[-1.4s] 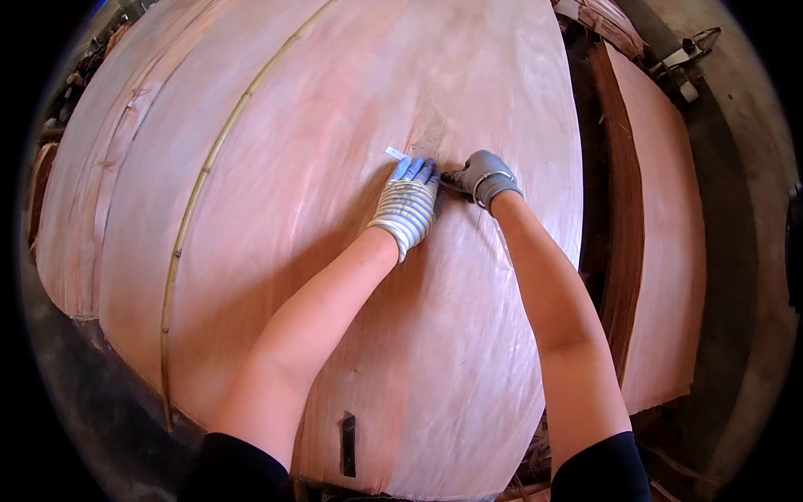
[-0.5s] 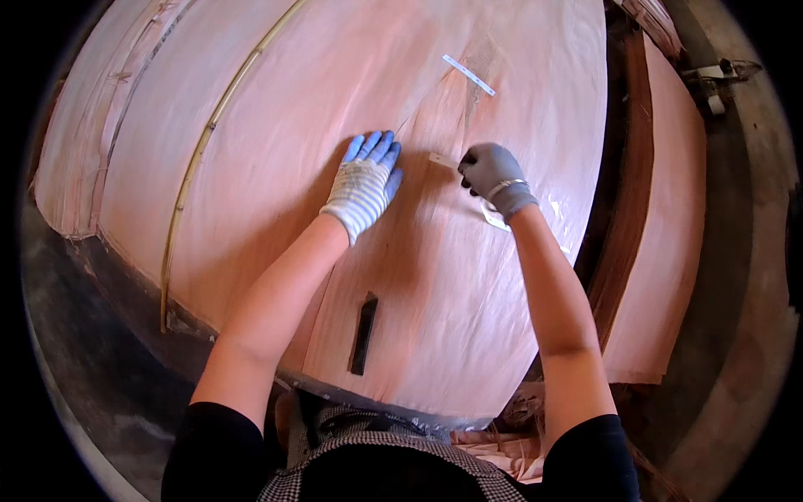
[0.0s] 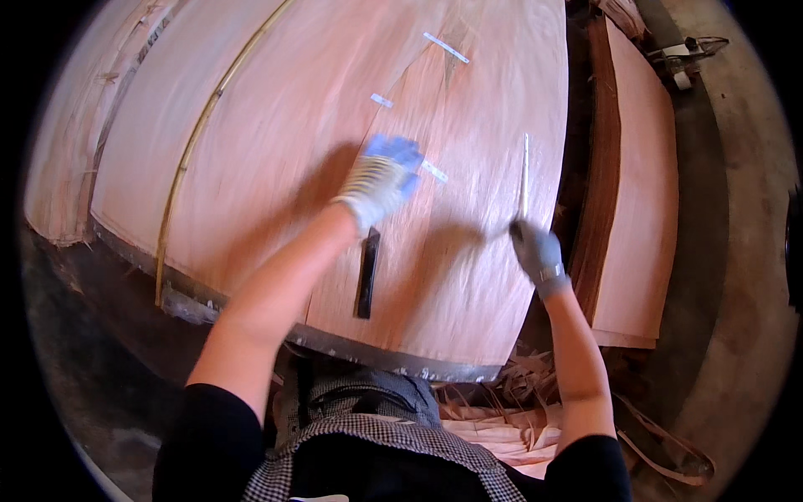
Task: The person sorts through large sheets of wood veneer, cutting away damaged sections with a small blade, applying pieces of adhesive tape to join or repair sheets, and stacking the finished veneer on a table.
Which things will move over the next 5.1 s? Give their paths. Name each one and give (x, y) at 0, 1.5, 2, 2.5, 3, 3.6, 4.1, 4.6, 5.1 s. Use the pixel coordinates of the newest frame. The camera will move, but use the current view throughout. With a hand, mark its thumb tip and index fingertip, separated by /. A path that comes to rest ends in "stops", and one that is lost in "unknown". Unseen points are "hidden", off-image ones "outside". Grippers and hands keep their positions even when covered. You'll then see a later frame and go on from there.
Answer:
long white tape strip: (524, 186) (369, 323) (359, 311) (361, 325) stops
short white tape strip: hidden hidden hidden (427, 317) (349, 238) (353, 230) (363, 226) (346, 231) (344, 228)
left hand: (407, 182)/(412, 163) (308, 314)/(305, 285) (410, 364)/(423, 335) (354, 323)/(347, 290) (345, 247)/(341, 220) (337, 256)/(342, 229) (340, 262)/(341, 230) (343, 262)/(340, 229) (344, 268)/(351, 236)
right hand: (515, 239)/(517, 237) (445, 345)/(443, 348) (440, 336)/(443, 337) (431, 318)/(431, 315) (358, 233)/(366, 233) (366, 238)/(365, 230) (410, 188)/(413, 182) (360, 245)/(361, 248) (370, 239)/(376, 239)

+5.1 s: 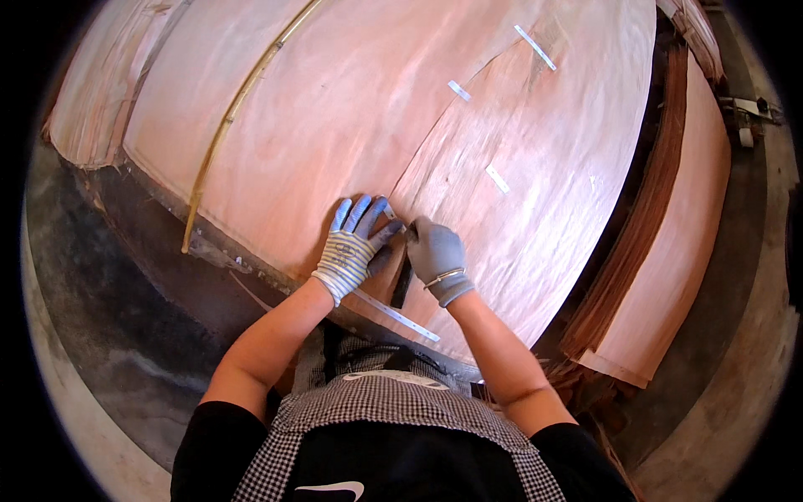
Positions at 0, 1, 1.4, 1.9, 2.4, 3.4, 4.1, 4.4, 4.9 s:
large wood veneer sheet: (427, 50) (427, 50) (427, 50) (427, 50) (427, 50) (372, 8) outside outside (508, 49)
long bamboo pole: (257, 69) (257, 69) (257, 69) (257, 69) (280, 44) (156, 200) (168, 145) (255, 279) (358, 353)
black utility knife: (403, 280) (403, 280) (409, 266) hidden hidden hidden hidden hidden (304, 413)
left hand: (383, 251)/(398, 222) (505, 78)/(512, 63) (339, 264)/(346, 234) (347, 302)/(360, 275) (215, 235)/(202, 224) (131, 144)/(128, 128) (193, 167)/(205, 160) (122, 136)/(142, 123) (235, 174)/(243, 175)
right hand: (416, 229)/(422, 229) (560, 122)/(569, 130) (414, 256)/(437, 231) (377, 313)/(378, 293) (434, 346)/(446, 326) (274, 366)/(277, 358) (250, 359)/(259, 354) (262, 351)/(266, 350) (350, 376)/(344, 372)

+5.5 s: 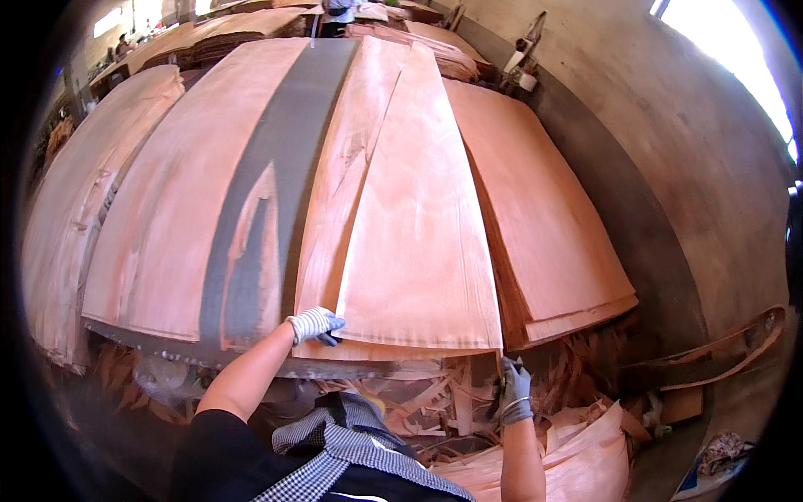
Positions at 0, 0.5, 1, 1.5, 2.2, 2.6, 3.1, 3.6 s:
large wood veneer sheet: (401, 195) (511, 210) (557, 219) (582, 209) (572, 218) (567, 221) (559, 242) (555, 257)
left hand: (344, 321)/(340, 333) (485, 324)/(477, 335) (506, 316)/(509, 332) (532, 322)/(528, 322) (542, 308)/(534, 310) (528, 316)/(520, 317) (525, 316)/(515, 325) (519, 324)/(516, 328)
right hand: (506, 357)/(503, 361) (603, 332)/(604, 333) (639, 293)/(639, 295) (659, 280)/(660, 282) (631, 278)/(632, 279) (619, 295)/(619, 296) (618, 290)/(618, 291) (613, 300)/(613, 300)

